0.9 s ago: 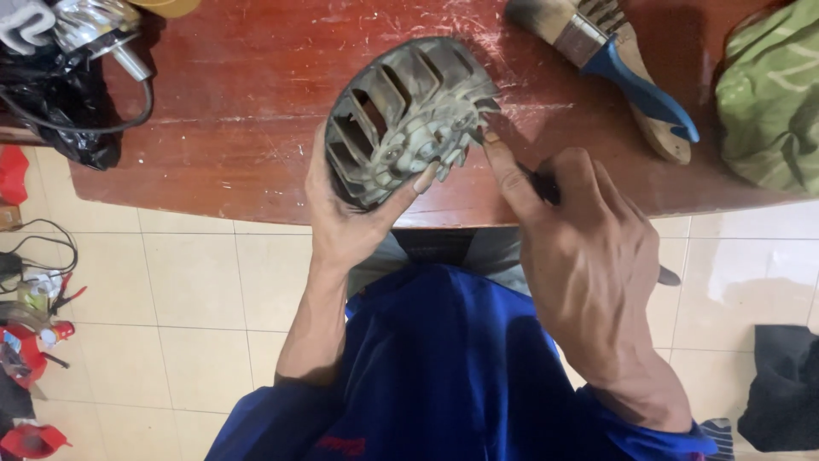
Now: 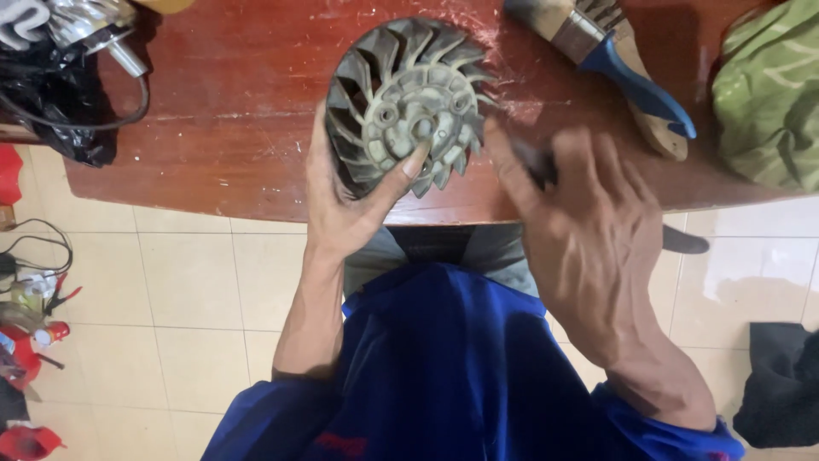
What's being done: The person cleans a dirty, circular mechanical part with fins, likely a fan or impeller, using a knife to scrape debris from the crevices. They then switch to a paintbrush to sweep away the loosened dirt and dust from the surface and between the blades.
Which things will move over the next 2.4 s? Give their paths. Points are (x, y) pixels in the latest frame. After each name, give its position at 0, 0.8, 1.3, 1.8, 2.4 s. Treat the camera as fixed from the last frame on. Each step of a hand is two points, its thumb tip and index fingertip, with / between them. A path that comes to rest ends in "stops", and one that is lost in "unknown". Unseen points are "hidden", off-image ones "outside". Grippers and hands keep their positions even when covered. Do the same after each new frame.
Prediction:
right hand: (548, 146)/(485, 120) (551, 144)/(488, 114) (560, 152)/(494, 118) (553, 156)/(489, 120) (551, 173)/(497, 135)

